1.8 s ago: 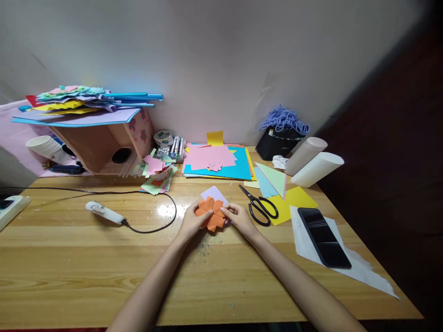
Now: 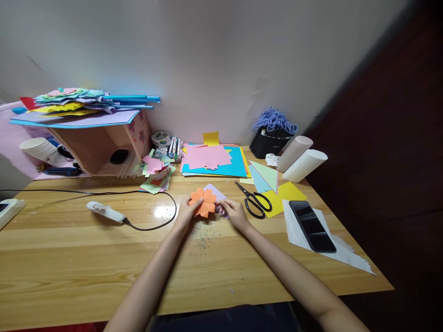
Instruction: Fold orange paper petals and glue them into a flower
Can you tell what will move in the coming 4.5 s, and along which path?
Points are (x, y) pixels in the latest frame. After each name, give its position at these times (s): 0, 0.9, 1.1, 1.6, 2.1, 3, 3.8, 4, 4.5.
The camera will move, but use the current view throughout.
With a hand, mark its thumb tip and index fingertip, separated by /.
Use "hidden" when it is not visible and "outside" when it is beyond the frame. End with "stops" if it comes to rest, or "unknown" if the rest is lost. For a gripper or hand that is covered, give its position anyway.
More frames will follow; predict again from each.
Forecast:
orange paper flower: (203, 203) (211, 206) (214, 201) (214, 200) (215, 200) (215, 200) (223, 166) stops
light green paper sheet: (268, 175) (268, 175) (268, 175) (268, 175) (268, 175) (268, 175) (268, 175) (272, 167) (284, 158)
left hand: (203, 199)/(203, 196) (203, 197)/(207, 198) (197, 195)/(200, 195) (197, 196)/(198, 198) (197, 197)/(197, 199) (195, 195)/(198, 199) (190, 193)/(194, 196) (194, 194)/(198, 198) (198, 196)/(203, 201)
right hand: (221, 202)/(216, 205) (218, 205)/(216, 201) (222, 200)/(220, 197) (222, 200)/(222, 197) (223, 200)/(222, 197) (224, 198)/(222, 198) (252, 168)/(256, 164) (263, 177)/(266, 174) (275, 171)/(271, 167)

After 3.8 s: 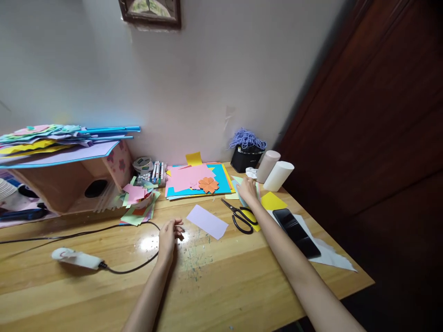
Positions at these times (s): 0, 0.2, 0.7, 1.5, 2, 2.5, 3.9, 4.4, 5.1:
light green paper sheet: (239, 182) (247, 185) (248, 177) (205, 227) (201, 230) (201, 224) (215, 230) (209, 236) (206, 235)
light green folded paper triangle: hidden hidden hidden (202, 225) (198, 227) (195, 223) (174, 209) stops
left hand: (177, 219)/(181, 221) (182, 220)/(186, 223) (186, 221)/(192, 226) (198, 228)/(201, 226) (190, 222)/(204, 226) (197, 233)/(204, 232) (177, 218)/(167, 207) (198, 227)/(202, 224) (202, 234)/(198, 219)
right hand: (236, 184)/(239, 180) (247, 191)/(250, 188) (255, 185)/(252, 182) (220, 221)/(223, 222) (221, 221)/(223, 226) (223, 222)/(217, 216) (229, 225)/(228, 232) (225, 234)/(224, 237) (224, 240)/(208, 242)

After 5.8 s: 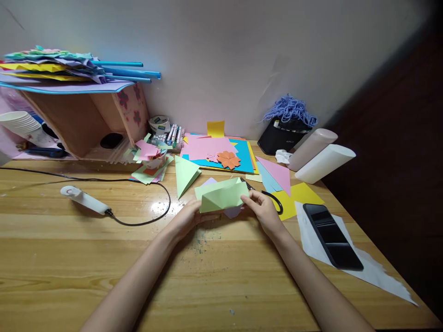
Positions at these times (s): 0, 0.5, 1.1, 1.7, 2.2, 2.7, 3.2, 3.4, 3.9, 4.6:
light green paper sheet: (222, 196) (221, 198) (222, 205) (221, 205) (221, 206) (222, 206) (221, 208) (218, 216) (221, 216) (222, 220)
left hand: (210, 198)/(218, 191) (217, 204)/(211, 194) (215, 202)/(212, 200) (213, 202)/(210, 202) (210, 197)/(210, 200) (208, 197)/(206, 206) (209, 200)/(206, 205) (210, 205)/(207, 208) (213, 207)/(209, 213) (216, 210)/(210, 221)
right hand: (243, 197)/(244, 204) (237, 199)/(246, 204) (238, 201)/(246, 205) (239, 200)/(248, 207) (239, 200)/(247, 207) (238, 200)/(246, 208) (237, 201)/(245, 208) stops

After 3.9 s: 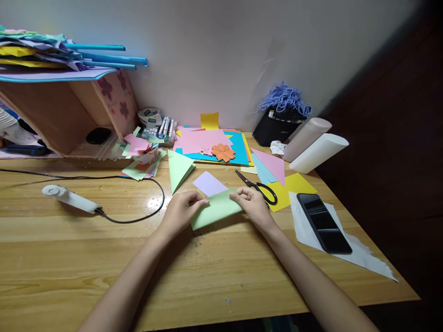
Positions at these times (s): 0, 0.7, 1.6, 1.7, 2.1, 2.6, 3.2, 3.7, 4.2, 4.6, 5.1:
light green paper sheet: (216, 209) (217, 213) (218, 202) (217, 202) (217, 202) (217, 202) (216, 204) (215, 197) (216, 193) (216, 190) (221, 194)
left hand: (208, 201)/(204, 208) (210, 204)/(205, 215) (208, 199)/(208, 209) (208, 198)/(208, 208) (207, 198)/(206, 209) (211, 198)/(207, 211) (216, 203)/(213, 211) (216, 205)/(206, 216) (220, 208)/(217, 213) (218, 207)/(214, 209) (214, 207)/(214, 206)
right hand: (231, 194)/(236, 200) (229, 196)/(235, 201) (220, 203)/(217, 203) (222, 201)/(220, 201) (233, 189)/(231, 198) (224, 200)/(223, 205) (221, 205)/(221, 209) (220, 208)/(226, 211) (220, 206)/(223, 209) (219, 207)/(216, 212) (220, 208)/(219, 212)

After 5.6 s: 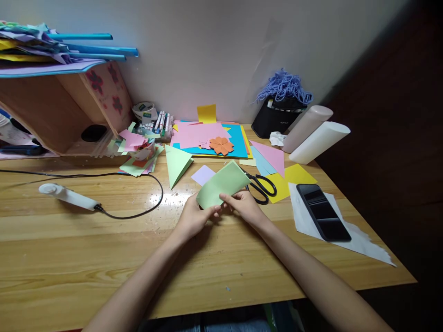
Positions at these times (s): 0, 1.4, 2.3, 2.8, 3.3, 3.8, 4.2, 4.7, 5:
light green paper sheet: (222, 185) (215, 181) (225, 185) (221, 181) (207, 191) (211, 185) (212, 189) (211, 191) (214, 197)
left hand: (223, 206)/(217, 203) (212, 199)/(210, 201) (200, 195)/(199, 195) (194, 177)/(211, 186) (197, 183)/(198, 185) (211, 192)/(211, 183) (218, 196)/(220, 189) (211, 193)/(218, 188) (212, 193)/(224, 202)
right hand: (220, 195)/(222, 207) (249, 174)/(247, 177) (229, 194)/(230, 189) (228, 192)/(224, 190) (223, 205)/(217, 198) (220, 200)/(222, 204) (217, 209)/(222, 212) stops

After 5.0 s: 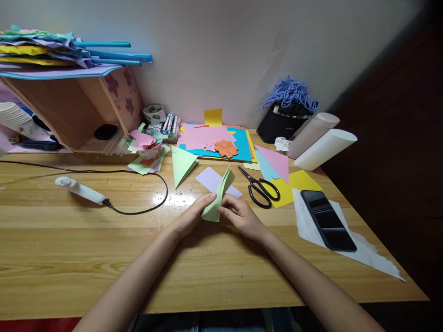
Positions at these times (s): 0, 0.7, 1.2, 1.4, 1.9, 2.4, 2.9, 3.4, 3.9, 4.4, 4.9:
light green paper sheet: (217, 197) (208, 185) (216, 192) (215, 196) (216, 190) (214, 201) (220, 188) (219, 191) (220, 193) (215, 209) (216, 210)
left hand: (216, 193)/(227, 203) (200, 185)/(203, 180) (208, 190)/(212, 186) (209, 194)/(212, 186) (215, 200)/(218, 185) (214, 200)/(212, 187) (208, 185)/(217, 182) (218, 197)/(213, 191) (216, 197)/(211, 190) (215, 199)/(214, 200) (213, 199)/(213, 202)
right hand: (219, 209)/(221, 213) (231, 199)/(231, 194) (234, 204)/(226, 201) (234, 204)/(228, 204) (231, 193)/(230, 196) (226, 209)/(222, 209) (229, 192)/(228, 198) (233, 189)/(232, 189) (236, 188)/(240, 188) (227, 197)/(233, 200) (226, 199)/(233, 201)

